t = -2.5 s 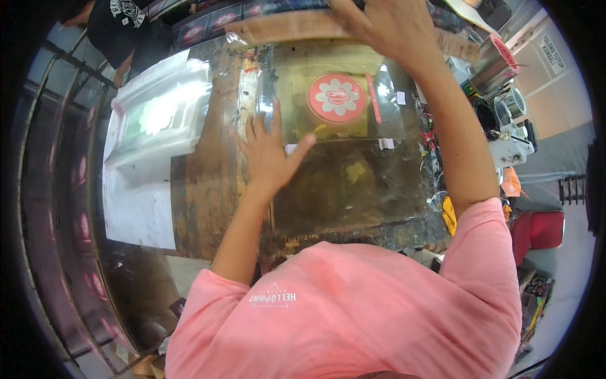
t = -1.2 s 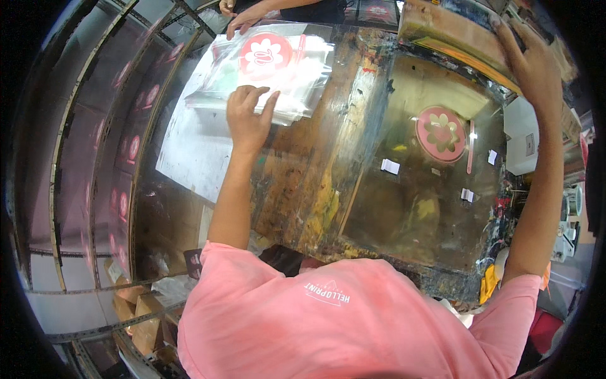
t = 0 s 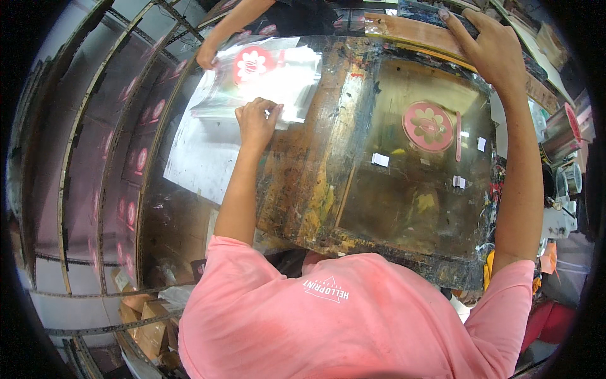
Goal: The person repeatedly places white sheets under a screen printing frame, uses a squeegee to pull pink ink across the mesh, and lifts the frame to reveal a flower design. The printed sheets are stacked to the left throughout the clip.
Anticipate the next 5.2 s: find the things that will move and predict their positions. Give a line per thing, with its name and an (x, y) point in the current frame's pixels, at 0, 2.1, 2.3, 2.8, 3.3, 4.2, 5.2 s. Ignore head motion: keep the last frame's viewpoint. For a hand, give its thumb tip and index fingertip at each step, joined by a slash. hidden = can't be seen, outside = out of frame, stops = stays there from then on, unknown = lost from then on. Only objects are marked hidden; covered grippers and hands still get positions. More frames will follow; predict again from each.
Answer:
wooden screen printing frame: (450, 40) hidden (417, 46) (435, 112) (427, 123) (436, 115) (435, 28)
black-handled squeegee: (459, 24) hidden hidden (441, 140) (435, 76) (441, 157) (449, 9)
clear plastic sheet with flower print: (258, 90) (430, 124) (435, 123) hidden hidden hidden (331, 71)
left hand: (286, 110)/(275, 111) (459, 212)/(459, 159) (449, 180)/(440, 135) (392, 167)/(366, 134) (383, 188)/(361, 158) (394, 162)/(369, 133) (264, 78)/(252, 66)

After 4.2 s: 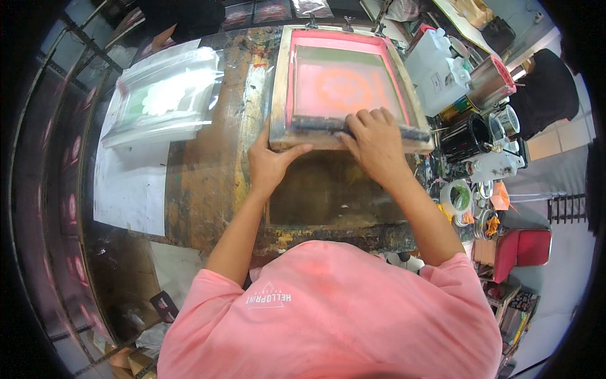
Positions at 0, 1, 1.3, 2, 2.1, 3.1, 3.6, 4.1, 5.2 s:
wooden screen printing frame: (347, 87) outside (336, 9) (342, 4) (346, 5) hidden hidden (384, 37) (344, 92)
black-handled squeegee: (360, 128) outside outside outside outside hidden hidden hidden (357, 126)
clear plastic sheet with flower print: hidden (230, 66) (169, 74) (148, 36) (148, 36) hidden hidden hidden hidden
clear plastic sheet with flower print: (165, 97) hidden hidden (170, 95) (188, 84) (339, 101) (339, 100) (338, 101) hidden
left hand: (310, 145)/(279, 120) (165, 89)/(152, 78) (127, 102)/(107, 103) (175, 78)/(170, 80) (235, 90)/(224, 92) (387, 178)/(376, 127) (390, 174)/(376, 125) (391, 173)/(377, 126) (310, 154)/(280, 127)
right hand: (341, 131)/(352, 117) outside outside outside outside unknown

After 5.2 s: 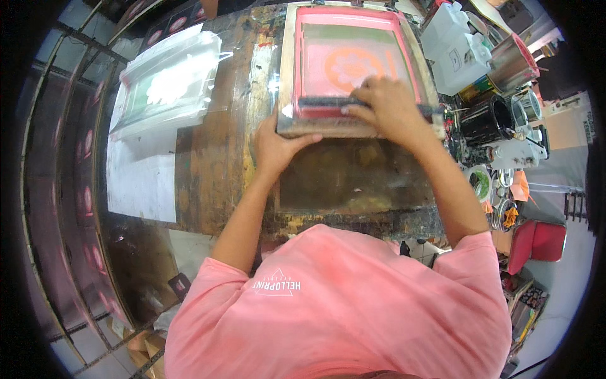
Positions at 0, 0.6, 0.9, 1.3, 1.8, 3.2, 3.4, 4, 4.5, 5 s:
wooden screen printing frame: (354, 68) (350, 73) (349, 65) (353, 38) outside outside outside outside outside (354, 57)
black-handled squeegee: (369, 105) (356, 56) (364, 75) (372, 58) hidden hidden hidden hidden hidden (376, 81)
clear plastic sheet with flower print: hidden hidden hidden (345, 87) (354, 70) (167, 16) (167, 16) hidden hidden hidden
clear plastic sheet with flower print: (169, 87) (169, 87) (169, 87) (169, 87) (169, 87) (207, 74) (271, 72) (349, 77) (349, 78) hidden
left hand: (320, 135)/(288, 107) (317, 156)/(283, 118) (320, 149)/(280, 111) (309, 93)/(261, 66) (328, 105)/(301, 73) (275, 89)/(274, 76) (343, 121)/(323, 85) (395, 155)/(380, 101) (395, 152)/(382, 102) (320, 117)/(286, 87)
right hand: (348, 111)/(359, 100) (340, 64)/(345, 52) (347, 80)/(356, 73) (358, 57)/(372, 41) outside outside outside outside outside (364, 78)/(355, 61)

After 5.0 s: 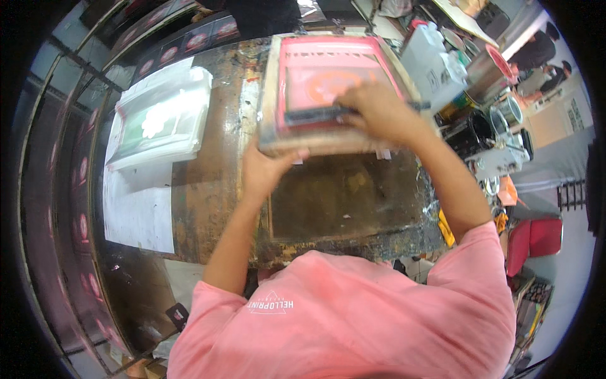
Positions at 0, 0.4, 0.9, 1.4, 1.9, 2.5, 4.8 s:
wooden screen printing frame: (336, 90) (334, 101) (334, 104) (338, 98) (326, 26) (310, 15) (272, 27)
black-handled squeegee: (358, 112) (336, 53) (346, 118) (355, 142) (350, 81) outside hidden
clear plastic sheet with flower print: hidden hidden hidden hidden (333, 109) (217, 77) hidden
clear plastic sheet with flower print: (156, 119) (156, 119) (156, 119) (156, 119) (156, 119) hidden (335, 108)
left hand: (306, 150)/(274, 122) (309, 182)/(272, 162) (308, 183)/(274, 156) (308, 166)/(266, 138) (313, 160)/(278, 131) (161, 107)/(150, 97) (393, 177)/(376, 132)
right hand: (346, 110)/(337, 94) (323, 58)/(323, 51) (330, 127)/(334, 113) (331, 146)/(342, 132) outside outside outside

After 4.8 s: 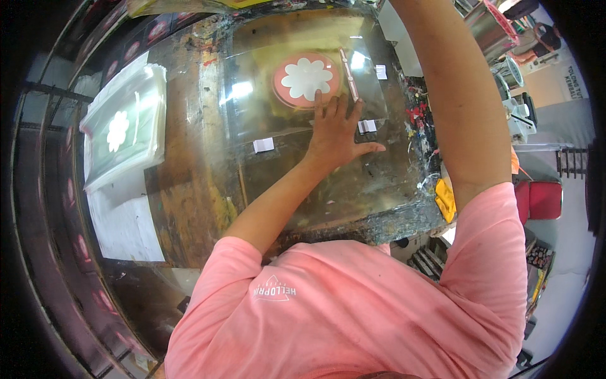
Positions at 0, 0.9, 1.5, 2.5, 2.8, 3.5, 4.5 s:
wooden screen printing frame: (199, 5) (307, 76) (305, 73) outside outside outside outside
black-handled squeegee: hidden (329, 127) (303, 36) hidden hidden outside outside
clear plastic sheet with flower print: (306, 79) (304, 82) hidden (305, 80) (296, 60) (141, 86) hidden
left hand: (381, 150)/(357, 100) (279, 161)/(240, 136) (284, 170)/(241, 135) (291, 148)/(246, 120) (239, 80)/(215, 63) (118, 140)/(100, 138) (89, 117)/(92, 117)
right hand: outside (308, 138)/(315, 122) (283, 47)/(289, 36) outside outside outside outside

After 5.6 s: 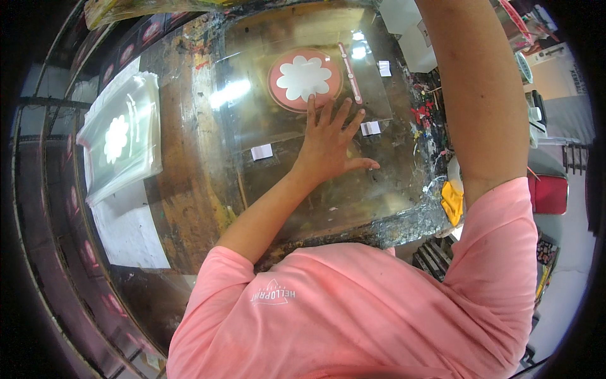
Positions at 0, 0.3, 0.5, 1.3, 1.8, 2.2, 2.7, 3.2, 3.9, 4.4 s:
wooden screen printing frame: hidden hidden (216, 1) (303, 74) (300, 78) (302, 75) (274, 44) outside outside outside
black-handled squeegee: hidden hidden hidden (296, 7) (319, 86) (328, 118) (308, 45) outside outside hidden
clear plastic sheet with flower print: (304, 79) (303, 78) (303, 80) hidden hidden (285, 110) (285, 110) (301, 82) (143, 86) (113, 61)
left hand: (375, 167)/(360, 111) (374, 166)/(358, 110) (359, 146)/(335, 96) (286, 174)/(244, 152) (284, 174)/(243, 149) (281, 164)/(237, 141) (234, 111)/(191, 87) (291, 156)/(246, 126) (105, 130)/(89, 121) (151, 138)/(141, 133)

